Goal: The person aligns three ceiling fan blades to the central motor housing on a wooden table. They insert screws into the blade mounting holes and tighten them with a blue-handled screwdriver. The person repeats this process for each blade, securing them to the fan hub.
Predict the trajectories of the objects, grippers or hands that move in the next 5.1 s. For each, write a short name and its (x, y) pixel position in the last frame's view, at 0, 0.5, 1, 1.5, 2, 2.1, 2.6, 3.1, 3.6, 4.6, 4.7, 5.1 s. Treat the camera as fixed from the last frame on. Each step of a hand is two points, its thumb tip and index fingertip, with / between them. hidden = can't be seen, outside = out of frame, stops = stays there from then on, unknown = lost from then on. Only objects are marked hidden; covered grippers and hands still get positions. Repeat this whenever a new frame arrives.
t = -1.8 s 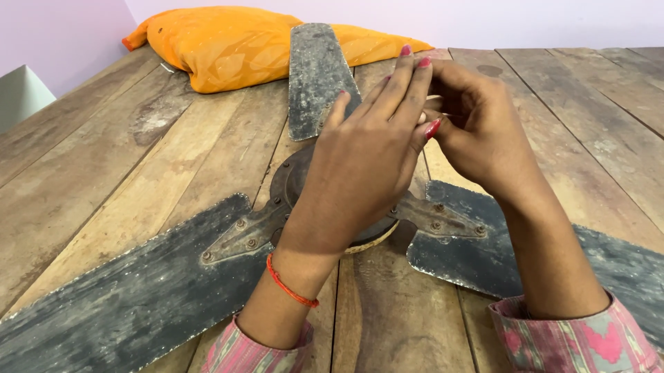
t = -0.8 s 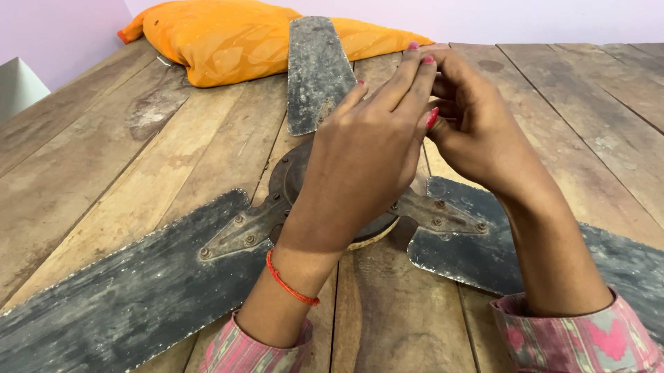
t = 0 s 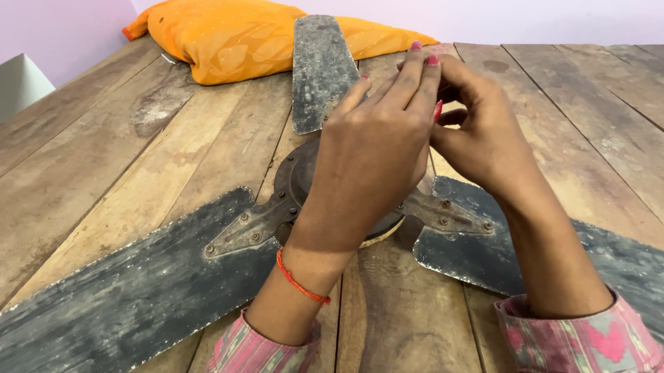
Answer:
blue-handled screwdriver: hidden hidden hidden hidden (425, 99) (426, 87) (414, 72) (417, 102) hidden hidden hidden (424, 112)
left hand: (418, 108)/(429, 58) (426, 112)/(434, 62) (425, 107)/(436, 60) (423, 117)/(421, 67) (415, 97)/(422, 61) (420, 99)/(424, 58) (417, 113)/(420, 55) (414, 110)/(416, 84) (417, 112)/(421, 71) (408, 114)/(427, 57) (406, 114)/(426, 56) (396, 119)/(420, 53)
right hand: (410, 120)/(408, 75) (420, 119)/(410, 74) (429, 113)/(410, 64) (425, 125)/(414, 54) (427, 121)/(439, 35) (428, 120)/(435, 39) (421, 102)/(423, 69) (418, 124)/(415, 80) (418, 119)/(415, 90) (421, 117)/(438, 100) (418, 119)/(434, 100) (414, 122)/(405, 81)

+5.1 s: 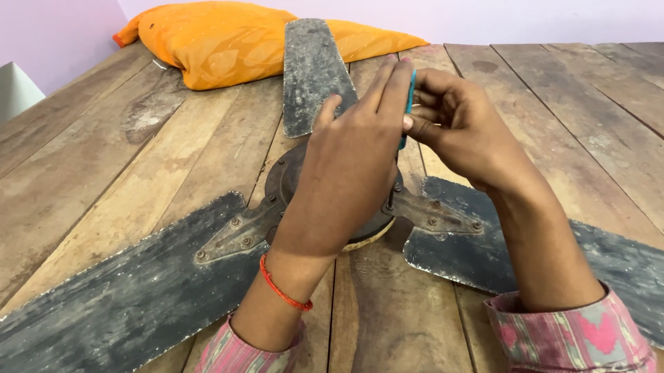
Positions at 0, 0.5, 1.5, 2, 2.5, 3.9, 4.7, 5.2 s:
blue-handled screwdriver: (407, 114) (412, 78) (401, 102) (401, 81) (386, 76) hidden (405, 80) (407, 97)
left hand: (379, 121)/(400, 55) (386, 119)/(393, 61) (384, 118)/(381, 60) (381, 134)/(376, 56) (382, 127)/(393, 55) (386, 131)/(401, 50) (388, 122)/(391, 57) (390, 123)/(392, 55)
right hand: (398, 124)/(388, 83) (405, 123)/(407, 100) (397, 121)/(384, 57) (400, 117)/(385, 67) (392, 101)/(403, 74) (393, 136)/(381, 106) (394, 135)/(382, 102) (397, 129)/(395, 107)

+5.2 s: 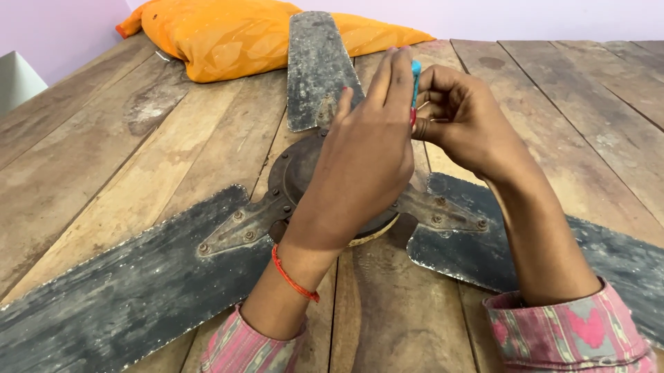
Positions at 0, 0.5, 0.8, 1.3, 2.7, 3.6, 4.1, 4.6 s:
blue-handled screwdriver: (415, 91) (413, 73) (393, 72) (419, 67) (436, 100) (429, 111) (428, 114) (424, 113)
left hand: (397, 117)/(400, 48) (403, 120)/(395, 48) (402, 124)/(398, 49) (407, 125)/(401, 53) (424, 145)/(415, 116) (427, 137)/(423, 143) (422, 138)/(421, 143) (421, 140)/(426, 136)
right hand: (404, 124)/(402, 102) (412, 124)/(417, 105) (407, 114)/(419, 102) (413, 92)/(424, 94) (414, 108)/(439, 47) (426, 99)/(428, 42) stops

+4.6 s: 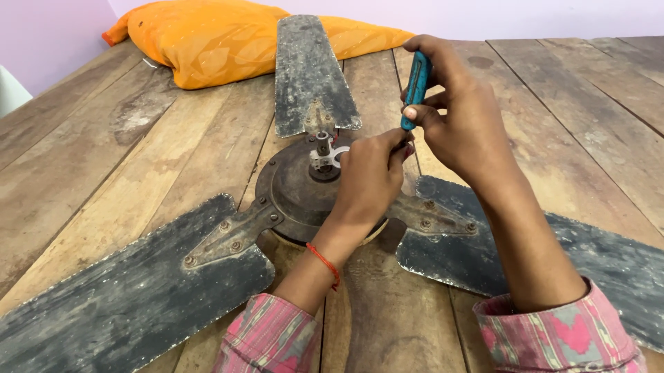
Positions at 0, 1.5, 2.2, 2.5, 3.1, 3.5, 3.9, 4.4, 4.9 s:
blue-handled screwdriver: (409, 116) (403, 117) (411, 118) (405, 117) (409, 120) (410, 114) (406, 111) (398, 93) (406, 93)
left hand: (407, 143)/(412, 139) (402, 146)/(406, 147) (412, 155)/(404, 153) (403, 151)/(406, 147) (402, 155)/(407, 152) (406, 157)/(398, 154) (384, 176)/(378, 152) (356, 204)/(345, 128) (363, 202)/(344, 129)
right hand: (406, 104)/(408, 44) (402, 103)/(391, 43) (401, 102)/(413, 46) (401, 106)/(398, 46) (398, 111)/(406, 53) (395, 110)/(412, 48) (403, 105)/(407, 44) (401, 84)/(411, 32) (408, 83)/(426, 33)

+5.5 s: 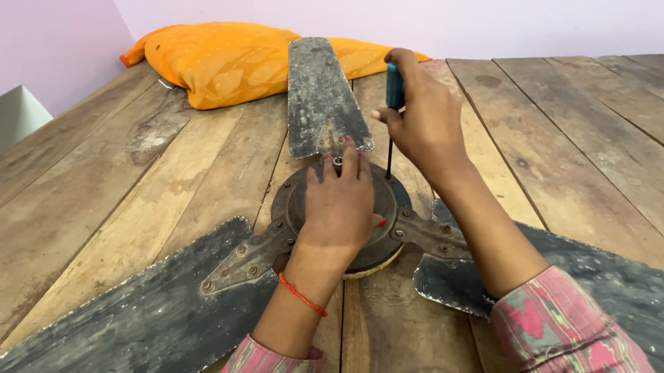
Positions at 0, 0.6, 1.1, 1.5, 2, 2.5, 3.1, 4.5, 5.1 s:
blue-handled screwdriver: (393, 116) (398, 115) (398, 117) (397, 116) (391, 116) (395, 129) (357, 170) (350, 187) (350, 188)
left hand: (379, 222)/(358, 151) (382, 224)/(358, 154) (381, 223)/(356, 155) (381, 222)/(355, 155) (381, 221)/(356, 155) (379, 222)/(358, 147) (376, 208)/(351, 185) (347, 188)/(325, 199) (348, 189)/(324, 204)
right hand: (370, 109)/(391, 60) (376, 105)/(402, 43) (401, 105)/(400, 52) (384, 106)/(406, 57) (379, 105)/(400, 81) (376, 122)/(406, 106) (344, 162)/(358, 131) (339, 178)/(346, 147) (339, 183)/(341, 149)

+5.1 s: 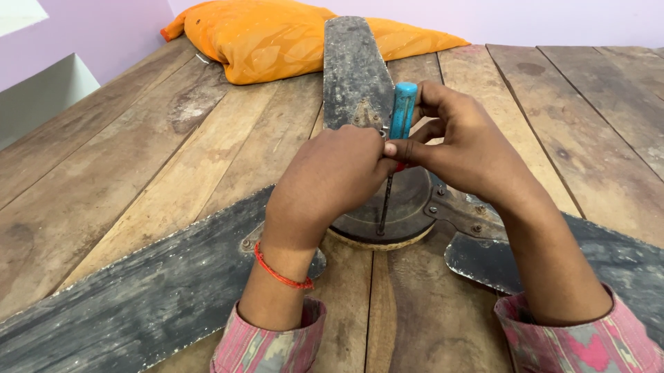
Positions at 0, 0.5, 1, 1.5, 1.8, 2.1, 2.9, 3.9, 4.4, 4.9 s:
blue-handled screwdriver: (395, 155) (389, 155) (387, 161) (392, 162) (389, 160) (392, 163) (392, 165) (383, 160) (379, 159) (365, 131)
left hand: (394, 156)/(367, 171) (411, 174)/(395, 126) (408, 94)/(393, 78) (424, 92)/(402, 63) (410, 90)/(405, 64) (426, 94)/(402, 62) (419, 97)/(386, 65) (401, 103)/(376, 64) (395, 105)/(371, 81) (345, 207)/(296, 147)
right hand: (386, 148)/(390, 116) (385, 157)/(396, 119) (388, 153)/(398, 114) (405, 147)/(402, 122) (400, 141)/(395, 103) (402, 143)/(401, 124) (398, 152)/(386, 121) (391, 143)/(391, 102) (384, 145)/(378, 119) (360, 116)/(366, 85)

